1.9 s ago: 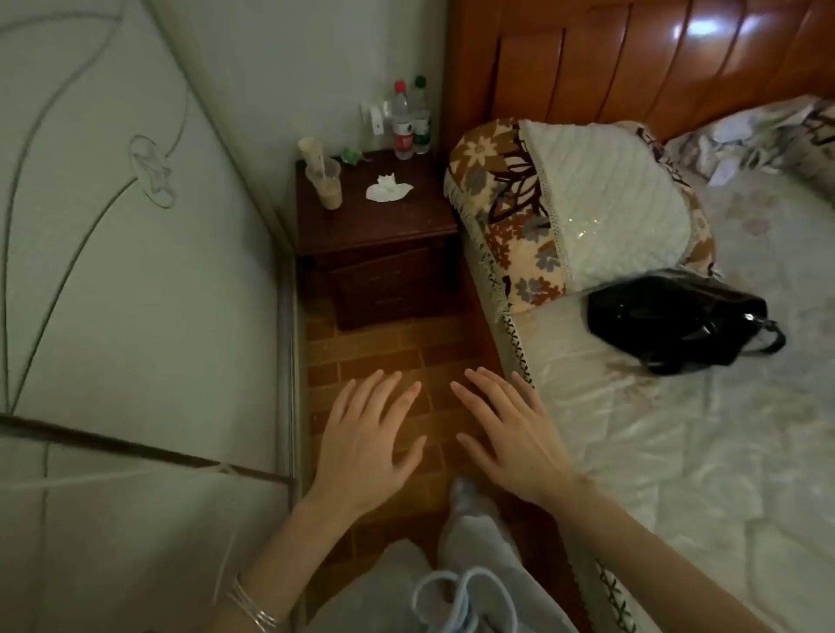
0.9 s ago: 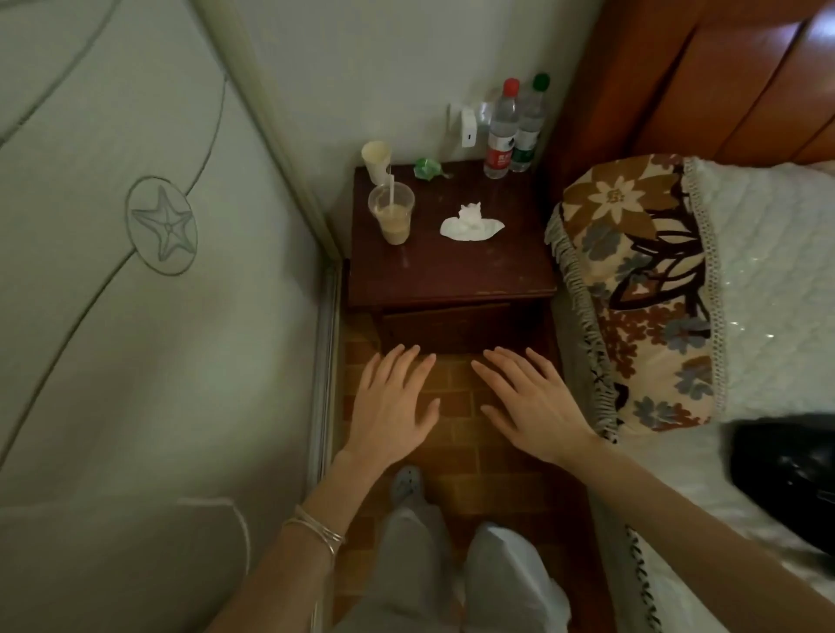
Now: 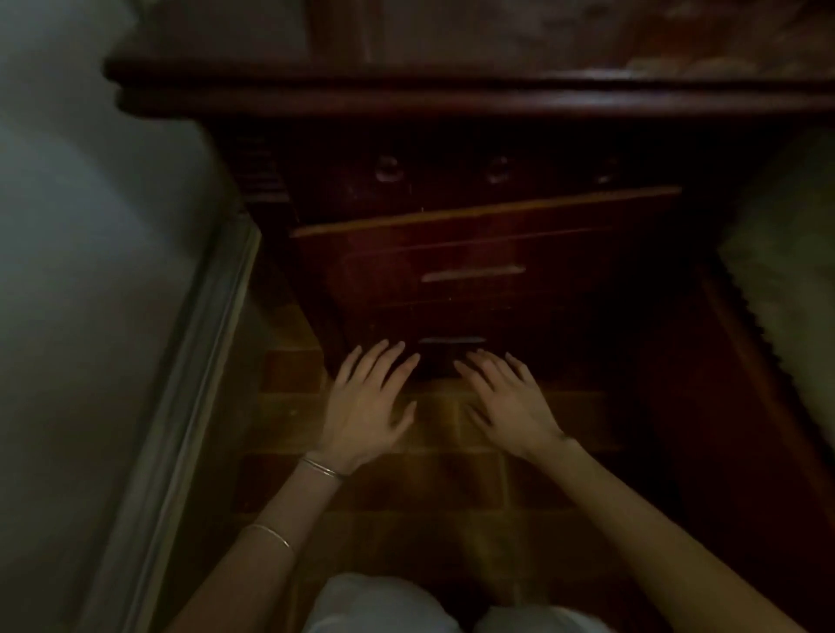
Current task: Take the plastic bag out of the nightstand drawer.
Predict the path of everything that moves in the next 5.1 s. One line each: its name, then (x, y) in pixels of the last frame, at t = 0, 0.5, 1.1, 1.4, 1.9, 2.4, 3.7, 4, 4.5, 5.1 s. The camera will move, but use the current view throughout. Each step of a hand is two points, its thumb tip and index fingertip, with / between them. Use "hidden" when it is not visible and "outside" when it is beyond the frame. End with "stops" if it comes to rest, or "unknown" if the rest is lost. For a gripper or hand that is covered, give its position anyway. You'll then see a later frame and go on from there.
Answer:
dark wooden lower drawer: (453, 339) (453, 339) (454, 351) (461, 387) (467, 430) (462, 483) (462, 483) (462, 483) (462, 483) (463, 388)
translucent plastic bag: hidden hidden hidden (439, 423) (439, 423) (445, 418) (486, 526) outside (486, 580) (505, 518)
left hand: (415, 403)/(411, 362) (410, 397)/(408, 358) (403, 410)/(403, 363) (407, 435)/(406, 384) (401, 448)/(398, 403) (415, 396)/(412, 360) (441, 441)/(425, 342) (442, 523)/(436, 434) (462, 495)/(474, 449) (464, 403)/(465, 361)
right hand: (466, 415)/(460, 367) (453, 355)/(460, 343) (471, 351)/(462, 357) (484, 393)/(465, 401) (494, 436)/(468, 439) (483, 401)/(474, 373) (544, 391)/(536, 386) (536, 492)/(529, 478) (520, 518)/(515, 507) (533, 473)/(526, 464)

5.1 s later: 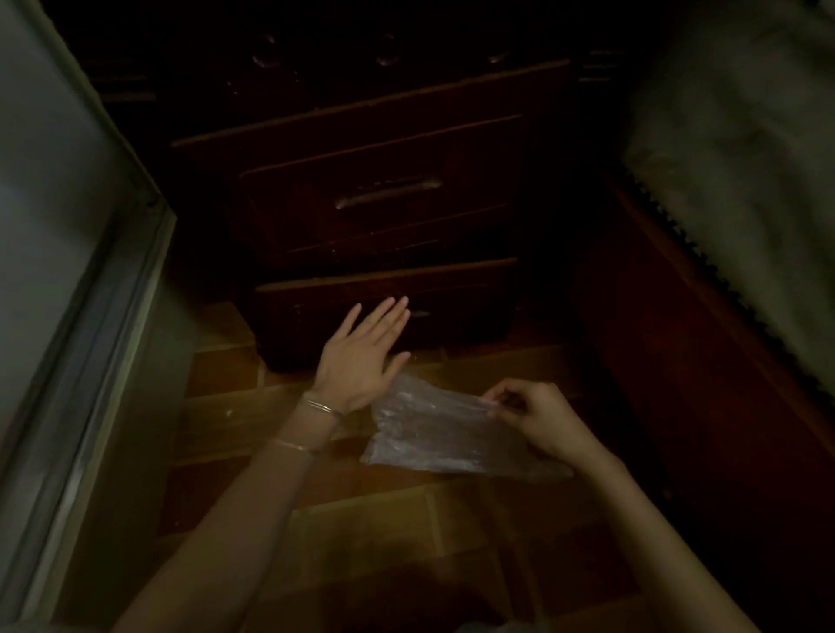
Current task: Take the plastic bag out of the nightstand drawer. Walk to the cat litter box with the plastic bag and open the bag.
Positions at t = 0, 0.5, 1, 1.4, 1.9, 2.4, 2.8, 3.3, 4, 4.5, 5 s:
dark wooden lower drawer: (389, 300) (398, 244) hidden hidden hidden hidden hidden hidden hidden hidden hidden
translucent plastic bag: (450, 431) (461, 345) hidden hidden hidden hidden hidden hidden hidden hidden hidden
right hand: (487, 410)/(479, 402) (493, 371)/(487, 365) unknown

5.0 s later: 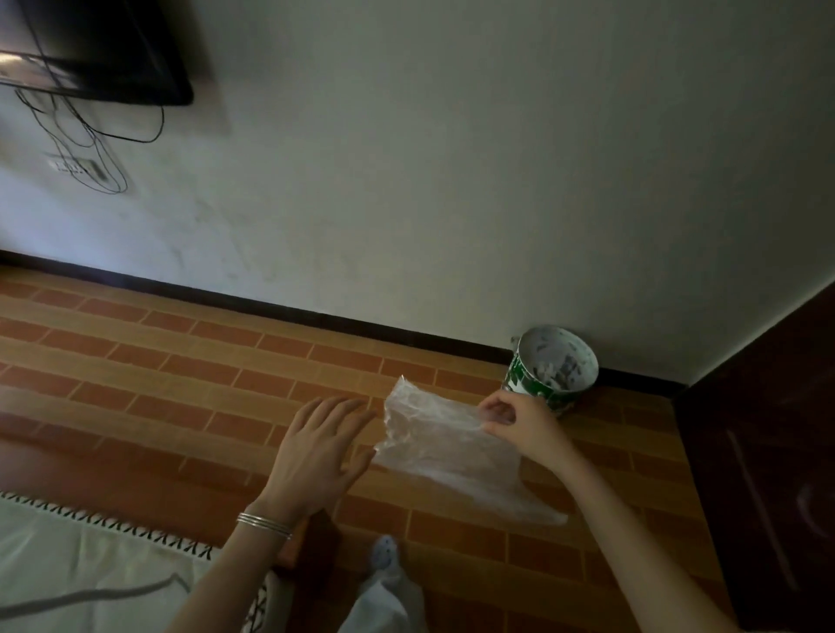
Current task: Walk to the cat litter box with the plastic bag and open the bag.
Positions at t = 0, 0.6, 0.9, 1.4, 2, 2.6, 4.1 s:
translucent plastic bag: (453, 446) (376, 299) (342, 282) (263, 217) (129, 200) (31, 197) outside
left hand: (373, 449)/(373, 416) (313, 310)/(311, 292) (286, 288)/(280, 281) (228, 237)/(215, 231) (83, 217)/(70, 216) outside outside
right hand: (479, 427)/(475, 410) (394, 294)/(391, 284) (358, 265)/(353, 257) (279, 208)/(273, 200) (139, 187)/(133, 182) (35, 180)/(28, 177) outside

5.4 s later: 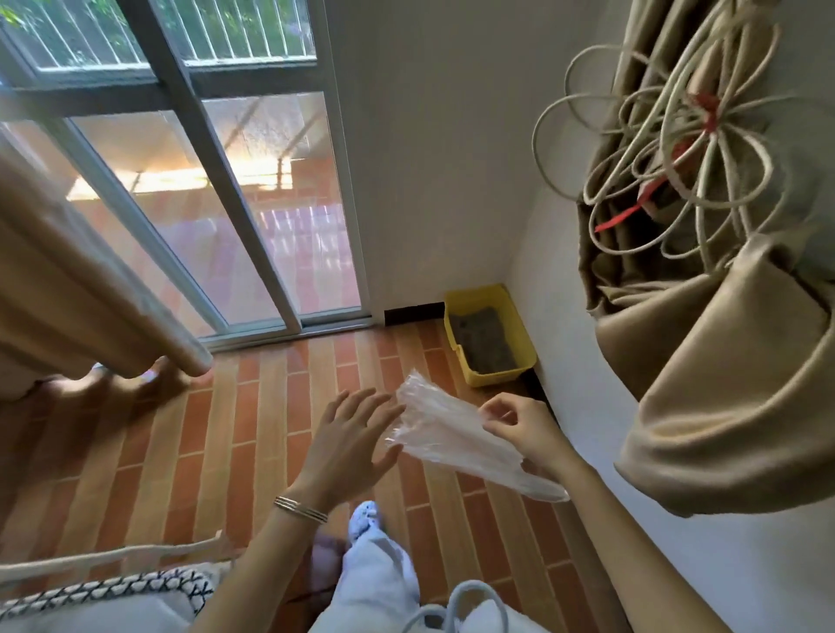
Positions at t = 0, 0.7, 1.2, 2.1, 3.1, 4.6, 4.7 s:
translucent plastic bag: (459, 437) (391, 316) (414, 233) (401, 252) (429, 370) (410, 376) (411, 379)
left hand: (400, 447)/(400, 411) (345, 310)/(355, 285) (382, 221)/(393, 200) (393, 229)/(408, 231) (422, 360)/(432, 358) (407, 374)/(419, 376) (407, 375)/(420, 380)
right hand: (478, 422)/(477, 416) (411, 305)/(411, 299) (432, 231)/(432, 224) (417, 257)/(419, 250) (439, 370)/(441, 368) (414, 387)/(421, 383) (413, 390)/(419, 386)

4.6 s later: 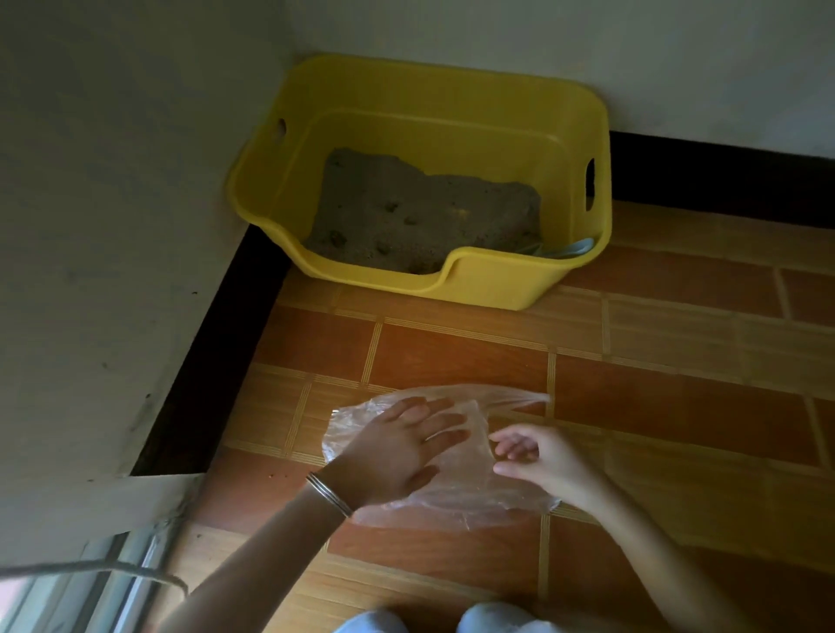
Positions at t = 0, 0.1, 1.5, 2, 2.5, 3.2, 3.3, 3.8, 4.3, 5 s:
translucent plastic bag: (450, 463) (454, 464) (451, 503) (459, 473) (475, 464) (451, 403) (451, 395) (448, 396) (455, 384) (460, 380)
left hand: (436, 472)/(464, 433) (435, 470)/(474, 437) (462, 434)/(446, 424) (460, 384)/(444, 398) (412, 423)/(439, 408) (400, 372)/(389, 393) (404, 391)/(403, 400) (405, 423)/(401, 357) (391, 369)/(416, 349) (363, 269)/(366, 244)
right hand: (495, 470)/(486, 439) (500, 473)/(490, 447) (529, 404)/(530, 404) (518, 416)/(504, 417) (524, 435)/(503, 428) (516, 412)/(525, 418) (498, 407)/(515, 414) (490, 419)/(512, 413) (498, 394)/(499, 375) (524, 220)/(521, 201)

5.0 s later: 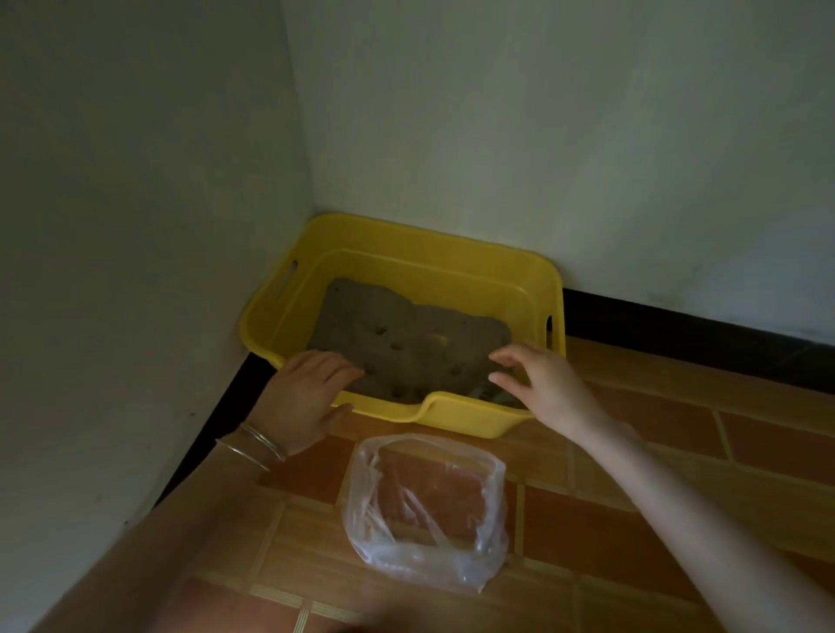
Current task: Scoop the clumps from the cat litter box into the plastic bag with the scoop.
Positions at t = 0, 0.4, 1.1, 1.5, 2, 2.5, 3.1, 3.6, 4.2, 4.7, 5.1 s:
light blue slotted litter scoop: (502, 394) (486, 391) (465, 373) (468, 380) (466, 382) (419, 375) (366, 355) (355, 339) (410, 327) (424, 332) (430, 366)
left hand: (349, 405)/(354, 378) (310, 387)/(311, 373) (320, 374)/(309, 372) (320, 353)/(317, 361) (320, 357)/(319, 367) (306, 355)/(305, 362) (307, 363)/(307, 367) (307, 365)/(308, 368) (311, 362)/(306, 374) (307, 364)/(303, 376) (311, 391)/(311, 378)
right hand: (490, 374)/(488, 354) (492, 397)/(483, 377) (484, 378)/(479, 357) (491, 385)/(483, 372) (486, 381)/(476, 371) (432, 382)/(427, 365) (377, 356)/(376, 345) (379, 347)/(375, 332) (437, 339)/(435, 319) (449, 345)/(450, 328) (467, 387)/(461, 358)

